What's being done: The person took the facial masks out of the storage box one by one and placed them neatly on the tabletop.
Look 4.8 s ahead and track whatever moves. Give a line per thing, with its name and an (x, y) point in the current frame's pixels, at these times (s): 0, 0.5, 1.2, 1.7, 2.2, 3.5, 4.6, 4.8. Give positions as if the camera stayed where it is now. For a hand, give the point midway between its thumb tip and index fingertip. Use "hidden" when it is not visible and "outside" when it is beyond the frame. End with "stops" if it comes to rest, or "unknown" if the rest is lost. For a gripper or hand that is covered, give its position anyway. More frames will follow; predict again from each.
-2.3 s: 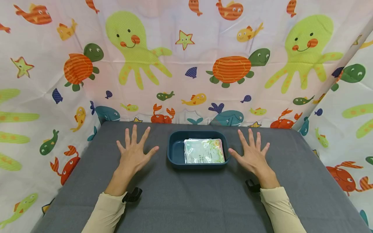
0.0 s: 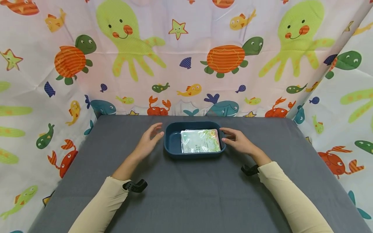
green facial mask packet: (200, 141) (200, 141) (200, 141) (201, 141) (201, 141) (202, 141) (188, 134) (181, 134)
left hand: (165, 127) (176, 128) (185, 131) (186, 130) (190, 131) (196, 140) (180, 131) (173, 133)

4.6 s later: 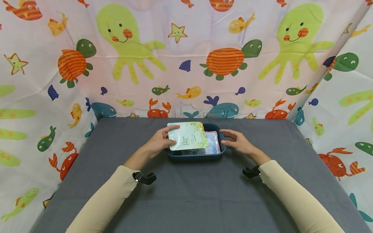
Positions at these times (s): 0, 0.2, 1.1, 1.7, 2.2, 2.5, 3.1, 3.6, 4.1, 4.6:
green facial mask packet: (188, 136) (180, 136) (149, 134) (128, 140) (119, 144) (117, 141) (111, 143) (109, 144) stops
left hand: (180, 133) (172, 135) (142, 133) (122, 136) (114, 141) (108, 141) (100, 142) (97, 142) (97, 138) (116, 128)

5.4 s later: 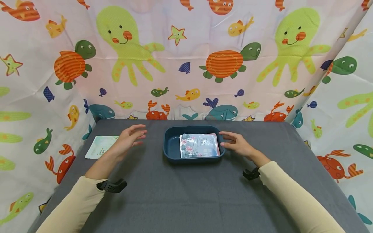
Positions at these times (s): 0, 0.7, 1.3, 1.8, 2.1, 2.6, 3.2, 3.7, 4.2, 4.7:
blue floral facial mask packet: (200, 146) (200, 146) (200, 145) (201, 143) (201, 144) (200, 145) (194, 143) (183, 141) (169, 138) (151, 135)
left hand: (147, 129) (183, 138) (187, 136) (190, 139) (193, 141) (195, 142) (190, 138) (179, 135) (163, 133) (144, 130)

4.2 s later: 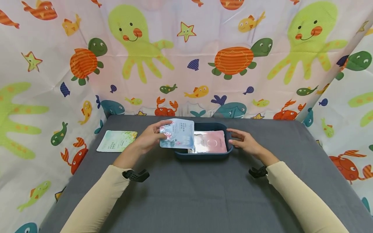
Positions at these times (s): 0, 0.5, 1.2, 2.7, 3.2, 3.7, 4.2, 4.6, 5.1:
blue floral facial mask packet: (177, 134) (160, 130) (147, 136) (153, 140) stops
left hand: (171, 129) (153, 126) (142, 128) (144, 130) (155, 126) (170, 128) (183, 132) (189, 133) (191, 131)

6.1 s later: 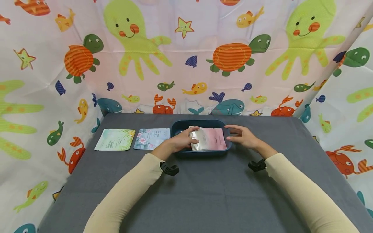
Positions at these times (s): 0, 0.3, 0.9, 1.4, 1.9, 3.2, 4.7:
pink facial mask packet: (207, 138) (207, 138) (202, 134) (192, 131) (175, 135) (118, 158) (99, 168)
left hand: (201, 134) (200, 134) (193, 130) (183, 127) (168, 130) (113, 150) (94, 155)

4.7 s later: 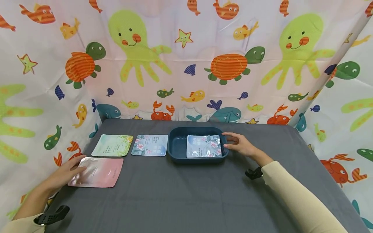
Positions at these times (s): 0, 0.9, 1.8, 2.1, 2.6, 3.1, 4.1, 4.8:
left hand: (91, 160) (108, 141) (150, 130) (162, 130) (177, 131) (186, 135) (195, 137) (199, 141)

